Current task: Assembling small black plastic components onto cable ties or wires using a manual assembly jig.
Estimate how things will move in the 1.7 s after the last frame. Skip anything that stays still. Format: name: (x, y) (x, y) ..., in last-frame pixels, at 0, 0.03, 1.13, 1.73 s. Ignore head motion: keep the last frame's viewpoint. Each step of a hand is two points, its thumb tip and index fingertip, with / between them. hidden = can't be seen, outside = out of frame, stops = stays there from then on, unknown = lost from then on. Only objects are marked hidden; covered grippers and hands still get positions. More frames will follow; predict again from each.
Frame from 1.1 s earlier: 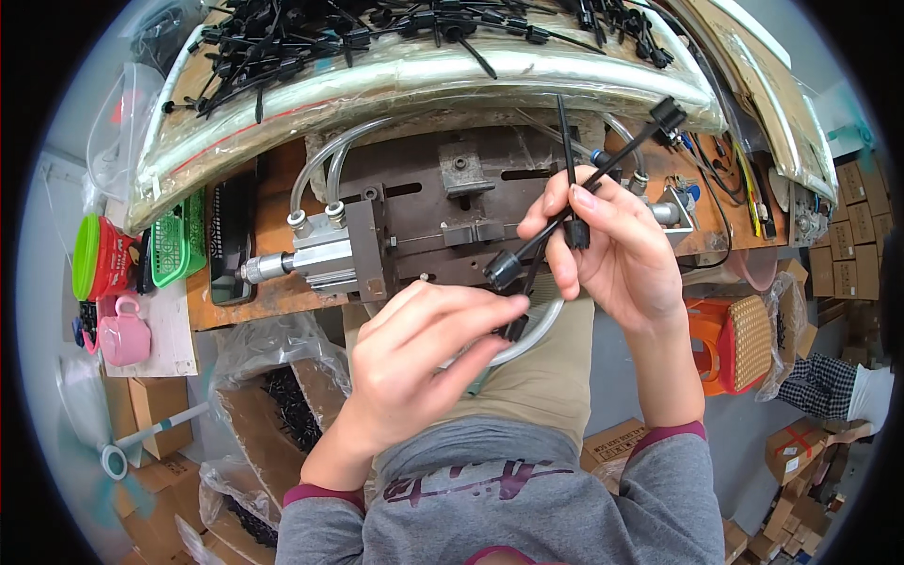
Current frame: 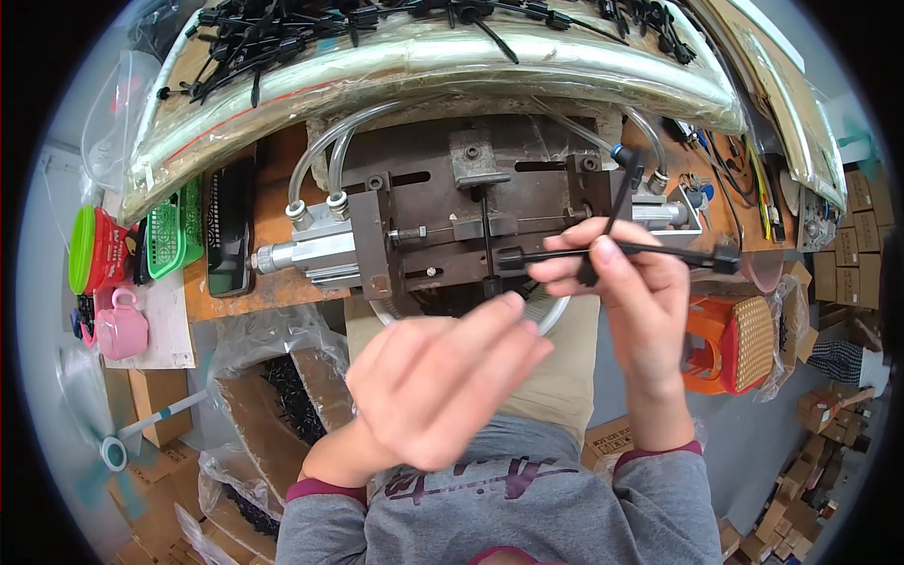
black cable tie with round head: (609, 226) (598, 230) (490, 226) (505, 257)
black cable tie bunch with a head at each end: (619, 250) (607, 255) (655, 271) (662, 226)
left hand: (514, 339)/(516, 315) (515, 346)/(522, 326) (496, 307)/(495, 281) (509, 361)/(510, 324)
right hand: (597, 243)/(561, 229) (585, 247)/(549, 232) (637, 260)/(605, 246) (638, 223)/(653, 178)

